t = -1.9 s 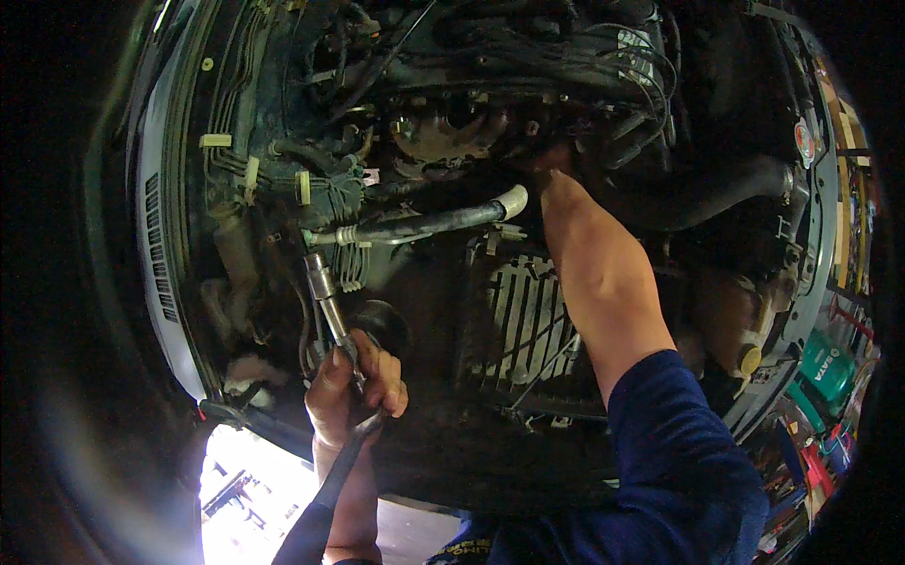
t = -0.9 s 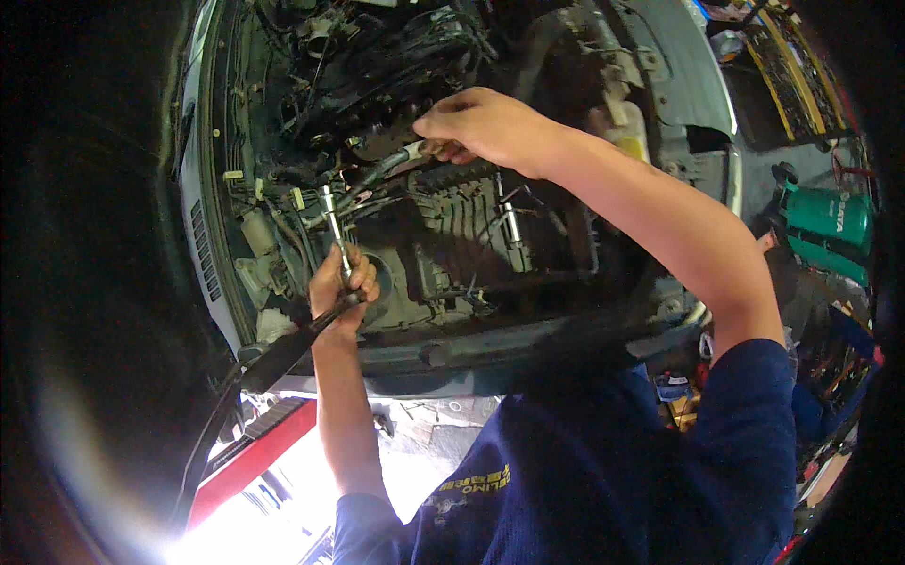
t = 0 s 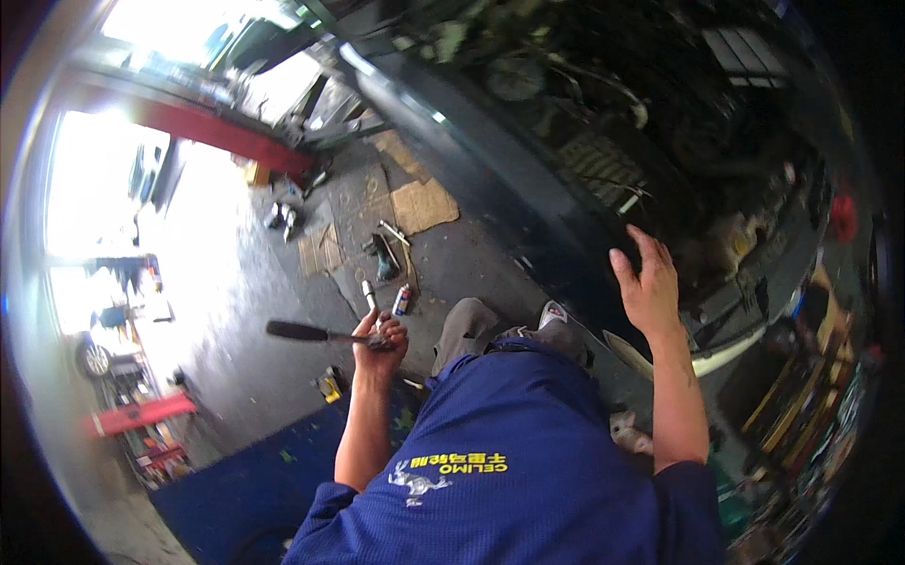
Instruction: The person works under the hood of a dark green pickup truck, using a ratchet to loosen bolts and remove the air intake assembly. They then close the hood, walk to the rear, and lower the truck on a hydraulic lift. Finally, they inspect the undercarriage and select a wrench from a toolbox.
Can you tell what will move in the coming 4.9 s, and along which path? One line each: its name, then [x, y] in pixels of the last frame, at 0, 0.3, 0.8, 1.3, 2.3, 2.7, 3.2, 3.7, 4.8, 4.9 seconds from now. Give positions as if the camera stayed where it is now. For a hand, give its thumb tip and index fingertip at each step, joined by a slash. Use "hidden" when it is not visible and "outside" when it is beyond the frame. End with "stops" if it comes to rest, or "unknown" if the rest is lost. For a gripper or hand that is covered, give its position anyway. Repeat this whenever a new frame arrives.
ratchet wrench with black handle and socket extension: [351, 338] [368, 323] [411, 299] [434, 293] [435, 328] hidden hidden hidden hidden hidden
black air intake box with hose and yellow label: hidden hidden hidden hidden [815, 110] [815, 110] [815, 110] [815, 110] [850, 179] [854, 185]
left hand: [370, 309]/[380, 317] [384, 314]/[388, 320] [408, 320]/[411, 324] [430, 305]/[430, 312] [531, 322]/[555, 341] [725, 348]/[734, 384] [792, 240]/[795, 265] [777, 143]/[776, 154] [788, 94]/[763, 89] [797, 111]/[769, 104]
right hand: [615, 253]/[631, 229] [638, 225]/[661, 219] [712, 235]/[718, 240] [775, 252]/[792, 245] [578, 243]/[616, 217] [689, 416]/[714, 403] [806, 390]/[805, 385] unknown

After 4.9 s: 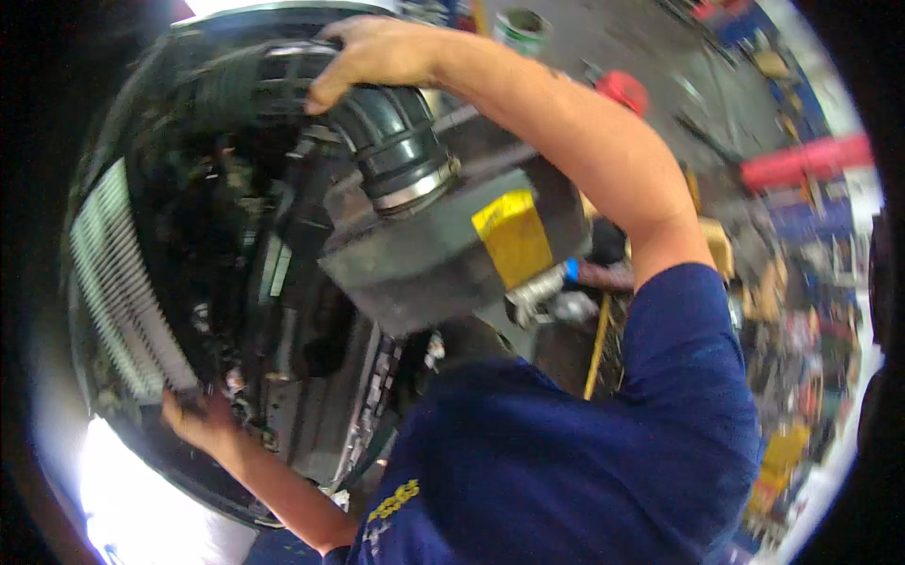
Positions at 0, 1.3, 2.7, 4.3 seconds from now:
white pleated air filter: [124, 285] [674, 268] hidden hidden
black air intake box with hose and yellow label: [427, 219] [676, 343] [604, 266] hidden
left hand: [164, 383]/[171, 366] [556, 327]/[540, 294] [436, 300]/[402, 291] unknown
right hand: [322, 110]/[316, 74] [680, 344]/[702, 330] [530, 315]/[528, 318] unknown

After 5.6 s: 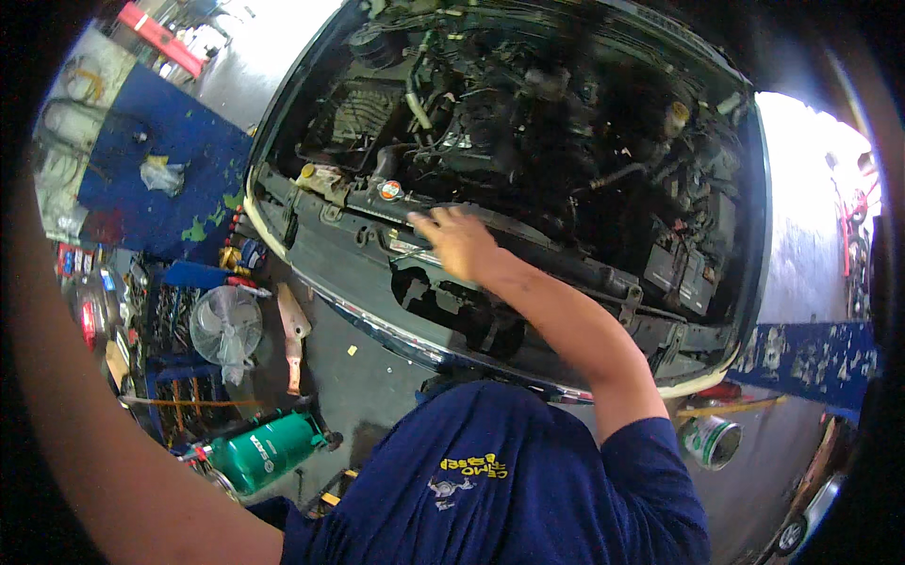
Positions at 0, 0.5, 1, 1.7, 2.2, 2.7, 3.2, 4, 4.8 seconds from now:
dark green truck hood: hidden hidden hidden [610, 239] [687, 392] stops
long screwdriver with black handle: [410, 250] [410, 250] [788, 452] [591, 423] hidden hidden hidden hidden hidden
right hand: [438, 248]/[420, 219] [391, 227]/[376, 183] [769, 519]/[818, 376] [628, 396]/[616, 403] [584, 402]/[586, 397] [455, 540]/[456, 541] [465, 517]/[463, 520] [708, 539]/[721, 506] [723, 414]/[718, 420]

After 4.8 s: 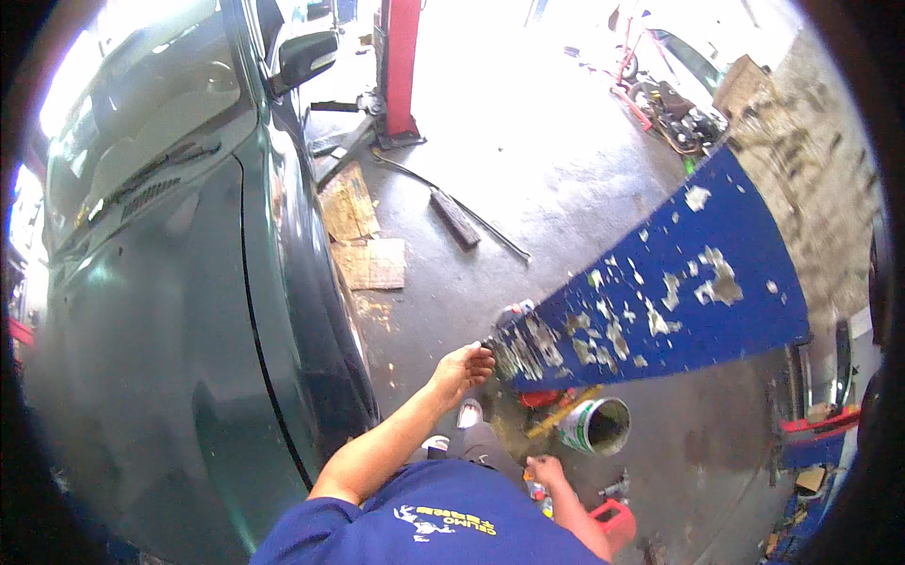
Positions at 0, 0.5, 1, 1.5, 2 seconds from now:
left hand: [475, 344]/[488, 355] [375, 276]/[384, 283] [393, 136]/[393, 143] [455, 77]/[449, 80] [467, 47]/[462, 48]
right hand: [527, 460]/[528, 467] [445, 260]/[451, 261] [553, 245]/[552, 248] [514, 183]/[519, 191] [528, 79]/[527, 82]

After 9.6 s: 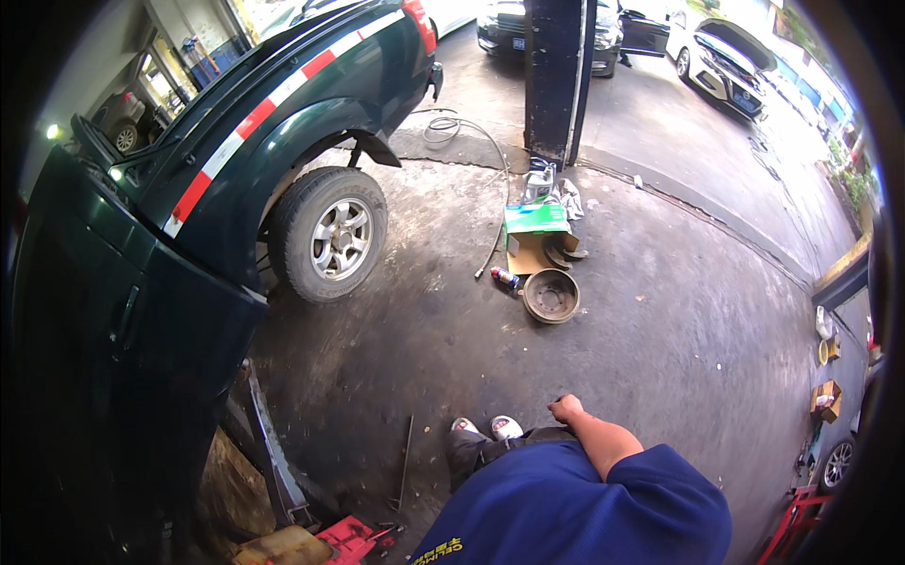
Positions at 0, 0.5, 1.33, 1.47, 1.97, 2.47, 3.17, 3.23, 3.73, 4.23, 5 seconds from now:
left hand: outside outside outside outside [199, 564]/[183, 562] [205, 560]/[189, 559] [211, 556]/[195, 556] [212, 555]/[196, 555] [219, 564]/[205, 564] [228, 564]/outside unknown
right hand: [548, 406]/[555, 409] [544, 404]/[552, 406] [542, 404]/[548, 406] [541, 404]/[548, 406] [539, 403]/[547, 406] [536, 401]/[544, 402] [537, 400]/[543, 404] [537, 400]/[543, 403] [540, 397]/[544, 403] [540, 393]/[543, 395] [312, 213]/[316, 209]

